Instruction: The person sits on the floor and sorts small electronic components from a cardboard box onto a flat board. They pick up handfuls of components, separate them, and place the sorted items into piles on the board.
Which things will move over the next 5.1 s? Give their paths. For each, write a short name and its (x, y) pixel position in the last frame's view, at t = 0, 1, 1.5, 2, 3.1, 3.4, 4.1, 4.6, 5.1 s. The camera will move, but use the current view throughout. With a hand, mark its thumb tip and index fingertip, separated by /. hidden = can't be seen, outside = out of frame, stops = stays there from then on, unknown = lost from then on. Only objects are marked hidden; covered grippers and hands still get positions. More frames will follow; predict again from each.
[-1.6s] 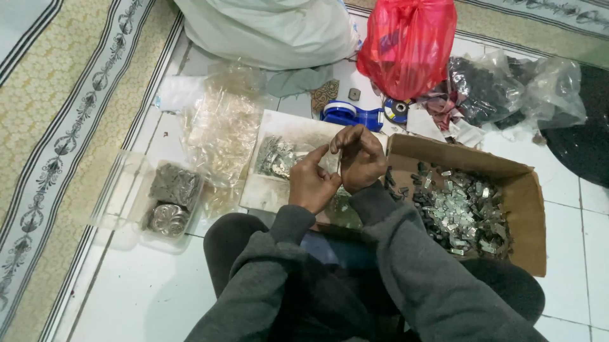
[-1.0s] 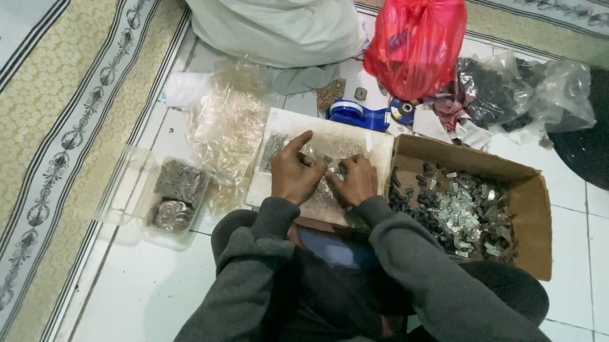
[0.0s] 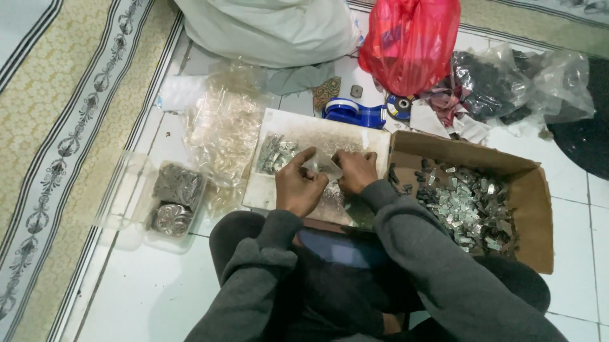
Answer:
clear plastic bag of small metal parts: (290, 158) (291, 159) (289, 158) (292, 156) (294, 159) (319, 160) (323, 167) (326, 163) (328, 164)
left hand: (321, 177)/(314, 151) (321, 178)/(315, 154) (327, 169)/(321, 147) (327, 170)/(319, 148) (334, 180)/(330, 149) (315, 155)/(326, 126) (306, 130)/(318, 133) (322, 130)/(314, 129) (321, 134)/(309, 133)
right hand: (343, 176)/(337, 164) (346, 179)/(341, 166) (344, 189)/(339, 169) (347, 187)/(347, 179) (343, 168)/(341, 160) (332, 131)/(325, 118) (349, 146)/(328, 137) (341, 135)/(349, 130) (351, 141)/(350, 137)

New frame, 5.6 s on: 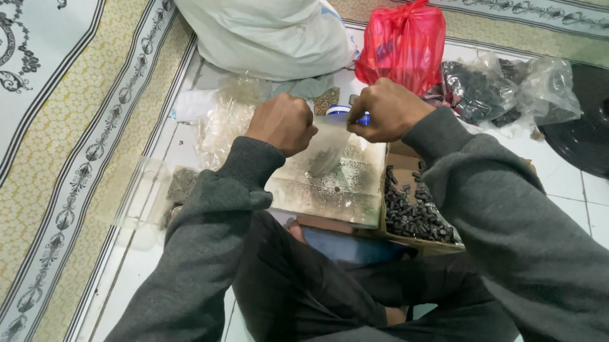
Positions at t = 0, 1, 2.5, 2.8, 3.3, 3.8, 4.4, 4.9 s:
clear plastic bag of small metal parts: (326, 154) (339, 165) (334, 168) (334, 166) (335, 169) stops
left hand: (307, 124)/(305, 129) (331, 194)/(336, 189) (327, 221)/(335, 170) (327, 225)/(334, 174) (328, 216)/(337, 195) (322, 211)/(330, 201) (324, 190)/(321, 192) (320, 191)/(315, 189)
right hand: (351, 129)/(346, 126) (369, 197)/(369, 188) (341, 228)/(332, 168) (340, 227)/(333, 171) (351, 232)/(338, 195) (359, 202)/(358, 197) (353, 182)/(355, 182) (349, 183)/(360, 183)

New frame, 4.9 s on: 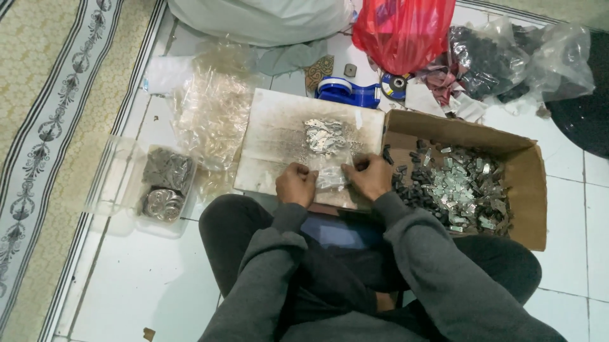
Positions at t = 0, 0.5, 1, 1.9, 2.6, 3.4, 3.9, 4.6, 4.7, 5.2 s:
clear plastic bag of small metal parts: (326, 152) (326, 146) (326, 147) (331, 160) stops
left hand: (312, 173)/(306, 171) (326, 197)/(330, 165) (322, 182)/(326, 164) (325, 184)/(324, 169) (319, 166)/(313, 165) (318, 156)/(308, 162) (315, 156)/(309, 162) (311, 157)/(298, 118) (313, 156)/(309, 118) (316, 161)/(315, 145)
right hand: (344, 164)/(356, 165) (331, 191)/(326, 167) (339, 182)/(329, 161) (344, 173)/(344, 154) (345, 168)/(353, 165) (345, 154)/(350, 154) (343, 156)/(351, 156) (338, 157)/(343, 126) (337, 156)/(342, 140) (338, 160)/(333, 143)

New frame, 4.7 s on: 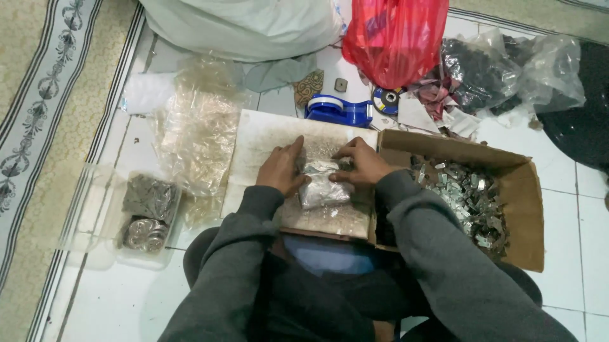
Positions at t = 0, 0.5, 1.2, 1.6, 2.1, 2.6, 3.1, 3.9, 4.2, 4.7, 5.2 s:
strip of clear adhesive tape: hidden hidden hidden hidden hidden (349, 108) (366, 104) (369, 110) (370, 118) (380, 125) (366, 158)
left hand: (305, 178)/(300, 138) (309, 183)/(307, 167) (310, 189)/(304, 160) (313, 200)/(310, 161) (337, 128)/(320, 98) (340, 125)/(328, 98) (376, 136)/(355, 106) (391, 137)/(369, 110) (391, 135)/(371, 106) (383, 135)/(372, 126) (362, 148)/(357, 148)
right hand: (331, 177)/(335, 158) (332, 182)/(326, 163) (331, 193)/(334, 163) (310, 199)/(323, 160) (376, 111)/(374, 97) (351, 111)/(355, 115) (373, 109)/(378, 112) (375, 113)/(377, 117) (376, 121)/(381, 125) (388, 145)/(379, 137) (380, 163)/(373, 157)

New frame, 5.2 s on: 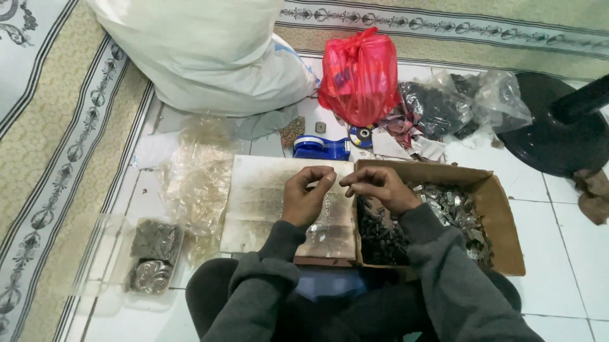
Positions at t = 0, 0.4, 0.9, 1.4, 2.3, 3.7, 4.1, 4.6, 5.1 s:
clear plastic bag of small metal parts: (321, 217) (321, 217) (309, 212) (315, 208) (315, 211) (319, 217) stops
strip of clear adhesive tape: (339, 182) (340, 189) (324, 178) (347, 204) (344, 193) (348, 190) (348, 190) (346, 191) (337, 185)
left hand: (334, 174)/(331, 175) (292, 186)/(285, 178) (296, 191)/(294, 191) (304, 208)/(308, 207) (302, 217)/(294, 217) (296, 210)/(294, 217) (297, 209)/(293, 214) (298, 211)/(290, 217) (317, 219)/(311, 209)
right hand: (350, 185)/(345, 181) (342, 181)/(342, 182) (320, 188)/(323, 176) (331, 202)/(338, 206) (336, 209)/(344, 198) (336, 206)/(347, 192) (335, 205)/(347, 193) (330, 206)/(345, 194) (333, 189)/(344, 185)

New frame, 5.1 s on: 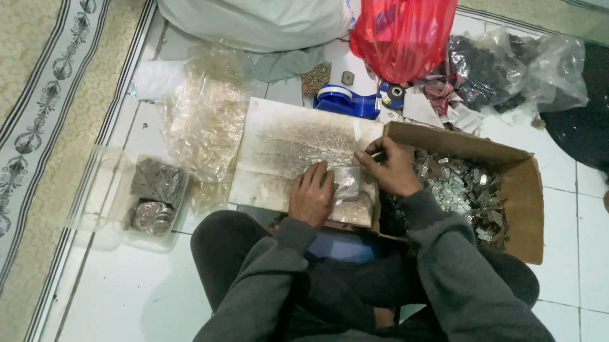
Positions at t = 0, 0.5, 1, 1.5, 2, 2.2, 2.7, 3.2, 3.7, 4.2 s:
strip of clear adhesive tape: (363, 150) (339, 170) (334, 166) (334, 169) (336, 169) (335, 168) (332, 167) stops
left hand: (336, 183)/(331, 172) (332, 190)/(333, 173) (331, 189)/(332, 172) (332, 188)/(333, 173) (332, 188)/(332, 172) (332, 189)/(333, 173) (333, 188)/(332, 173) (337, 190)/(340, 182) (341, 193)/(340, 183) (354, 215)/(345, 181)
right hand: (358, 154)/(370, 151) (340, 180)/(349, 176) (338, 173)/(342, 167) (337, 177)/(341, 171) (341, 178)/(344, 170) (341, 174)/(342, 168) (334, 174)/(340, 164) (337, 165)/(338, 159) (335, 164)/(338, 161) (331, 160)/(340, 143)

